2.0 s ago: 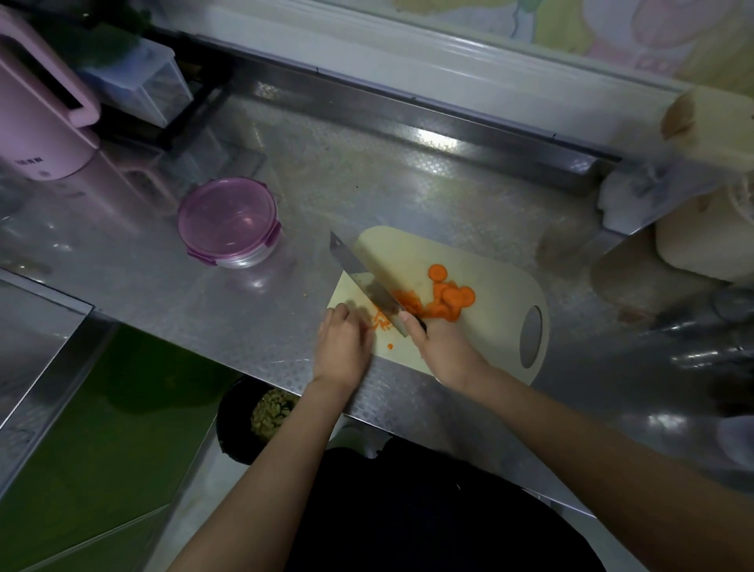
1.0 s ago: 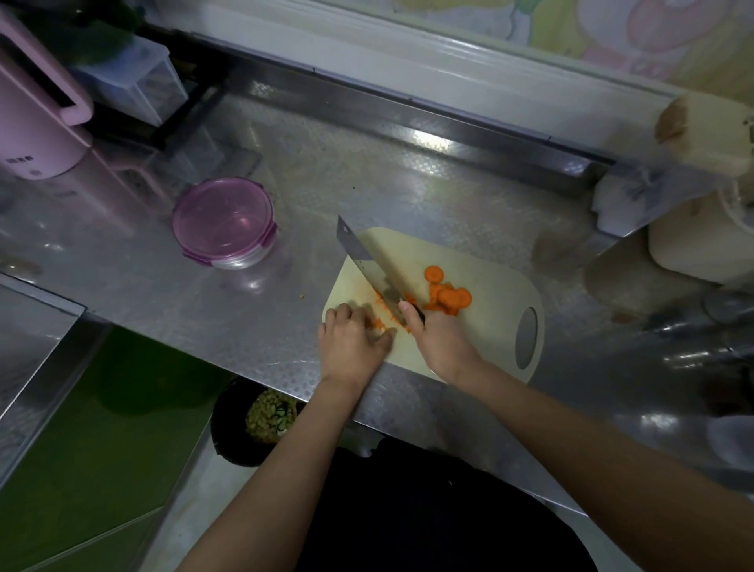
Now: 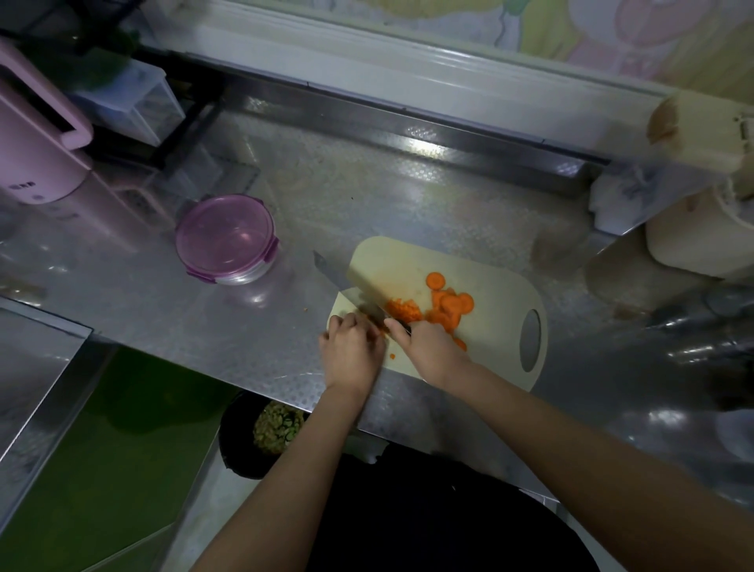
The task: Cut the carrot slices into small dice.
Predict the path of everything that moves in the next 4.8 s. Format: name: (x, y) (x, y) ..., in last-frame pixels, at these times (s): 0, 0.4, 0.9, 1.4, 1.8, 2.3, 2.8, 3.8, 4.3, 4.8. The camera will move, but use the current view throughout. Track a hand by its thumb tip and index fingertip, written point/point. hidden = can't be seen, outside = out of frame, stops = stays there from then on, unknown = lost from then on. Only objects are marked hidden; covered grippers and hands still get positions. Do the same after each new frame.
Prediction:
steel cleaver with black handle: (365, 303) (385, 284) (398, 285) (404, 285) (399, 298) (380, 302) (449, 254) (462, 267) stops
small stack of carrot slices: (459, 343) (459, 343) (459, 343) (459, 343) (459, 343) (459, 343) (459, 343) (464, 349) (464, 352) (447, 332)
left hand: (376, 331)/(368, 332) (370, 336)/(370, 334) (385, 308)/(381, 319) (380, 309)/(381, 315) (369, 334)/(358, 314) (367, 344)/(359, 324) (443, 332)/(426, 295) (456, 353)/(453, 325) (455, 354)/(456, 325) (437, 331)/(432, 310)
right hand: (387, 318)/(407, 353) (408, 305)/(415, 346) (420, 311)/(420, 349) (427, 307)/(434, 347) (423, 316)/(417, 346) (402, 321)/(411, 354) (469, 276)/(477, 325) (483, 289)/(492, 337) stops

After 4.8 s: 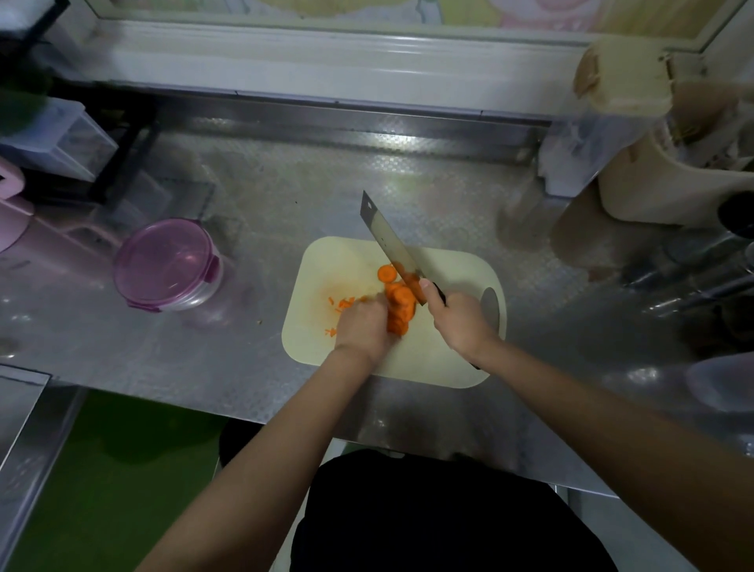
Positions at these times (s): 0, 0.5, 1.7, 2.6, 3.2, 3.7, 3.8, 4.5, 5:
steel cleaver with black handle: (399, 257) (400, 257) (369, 286) (344, 303) (343, 303) (331, 301) (331, 302) (339, 303) (331, 300)
small stack of carrot slices: (396, 326) (389, 330) (322, 316) (338, 327) stops
left hand: (392, 325)/(386, 305) (391, 331)/(392, 310) (348, 318)/(327, 310) (349, 329)/(342, 319) (346, 322)/(342, 320) stops
right hand: (423, 277)/(440, 324) (424, 277)/(441, 323) (392, 304)/(404, 346) (365, 326)/(380, 354) (369, 317)/(385, 360) (358, 323)/(375, 351) (355, 327)/(374, 353) (368, 321)/(377, 353) (352, 321)/(373, 353)

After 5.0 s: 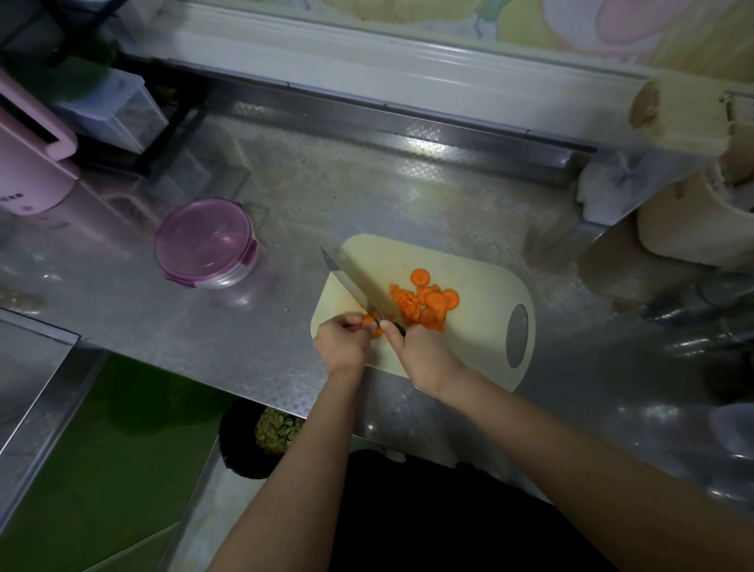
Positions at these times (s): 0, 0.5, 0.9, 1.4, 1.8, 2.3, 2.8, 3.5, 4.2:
steel cleaver with black handle: (363, 297) (370, 296) (379, 291) (373, 305) (359, 297) (368, 297) (370, 302) (356, 300) (367, 301)
right hand: (382, 320)/(397, 354) (392, 313)/(406, 354) (400, 311)/(411, 350) (393, 323)/(396, 359) (386, 326)/(388, 349) (390, 312)/(404, 354) (396, 322)/(396, 353) (377, 325)/(392, 359) (394, 321)/(400, 359)

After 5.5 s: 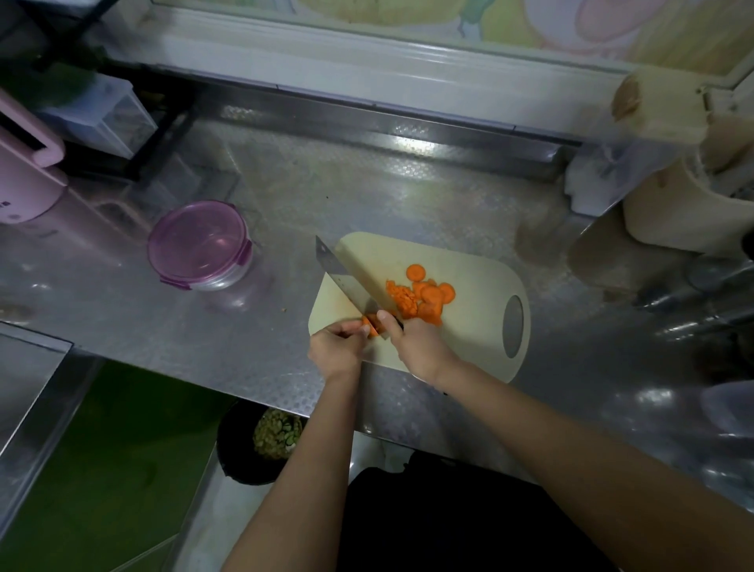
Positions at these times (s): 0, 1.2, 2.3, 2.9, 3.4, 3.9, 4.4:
steel cleaver with black handle: (359, 294) (361, 300) (374, 293) (362, 356) (390, 346) (393, 337) (397, 312)
small stack of carrot slices: (370, 327) (370, 332) (374, 323) (375, 318) (395, 310) (387, 317) (379, 325)
left hand: (367, 327)/(360, 322) (371, 327)/(366, 322) (332, 333)/(338, 320) (349, 340)/(344, 319) (392, 287)/(405, 277) (412, 318)/(420, 296) (352, 287)/(364, 269)
right hand: (382, 308)/(393, 348) (382, 315)/(397, 342) (402, 315)/(408, 343) (406, 383)/(434, 363) (424, 374)/(457, 356) (428, 371)/(462, 357) (428, 333)/(445, 332)

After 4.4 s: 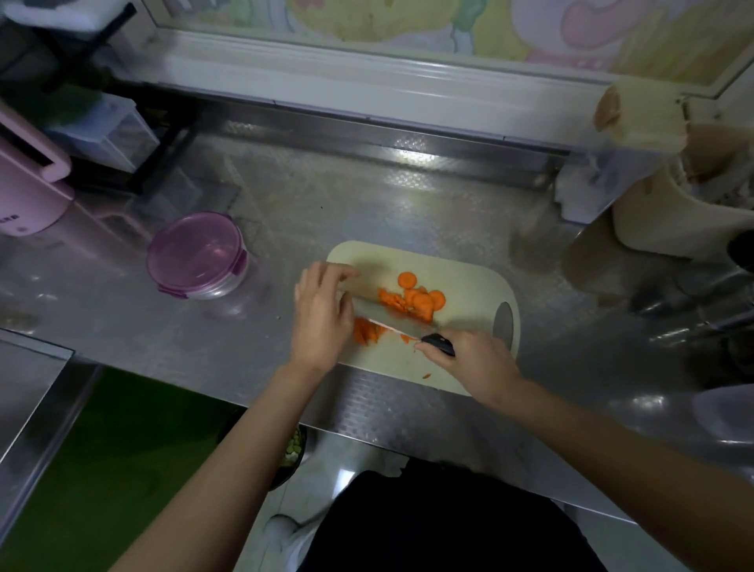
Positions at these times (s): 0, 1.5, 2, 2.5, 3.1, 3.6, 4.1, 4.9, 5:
steel cleaver with black handle: (386, 318) (386, 279) (380, 288) (370, 294) (368, 290) (355, 298) (362, 288) (348, 307) (348, 302)
small stack of carrot slices: (368, 331) (380, 321) (371, 324) (377, 326) (364, 329) stops
left hand: (342, 294)/(353, 277) (384, 319)/(379, 308) (383, 326)/(372, 302) (373, 325)/(367, 322) (376, 336)/(350, 306) (359, 337)/(356, 318) (363, 341)/(356, 306) (354, 342)/(355, 338) (356, 338)/(355, 335)
right hand: (416, 339)/(435, 338) (410, 308)/(425, 344) (402, 312)/(409, 350) (386, 317)/(391, 333) (394, 312)/(395, 343) (376, 324)/(389, 345) (387, 312)/(382, 330) (371, 329)/(388, 350) (370, 325)/(386, 346)

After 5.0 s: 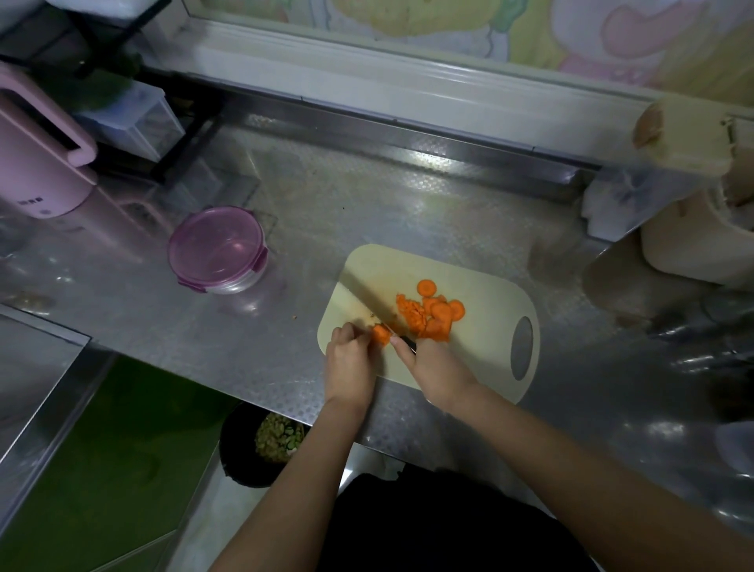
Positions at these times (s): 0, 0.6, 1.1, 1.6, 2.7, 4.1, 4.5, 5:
right hand: (389, 333)/(402, 354) (405, 318)/(401, 334) (393, 326)/(402, 353) (383, 321)/(396, 349) (392, 331)/(400, 356) (391, 336)/(403, 364) (382, 346)/(396, 369) (383, 323)/(395, 359)

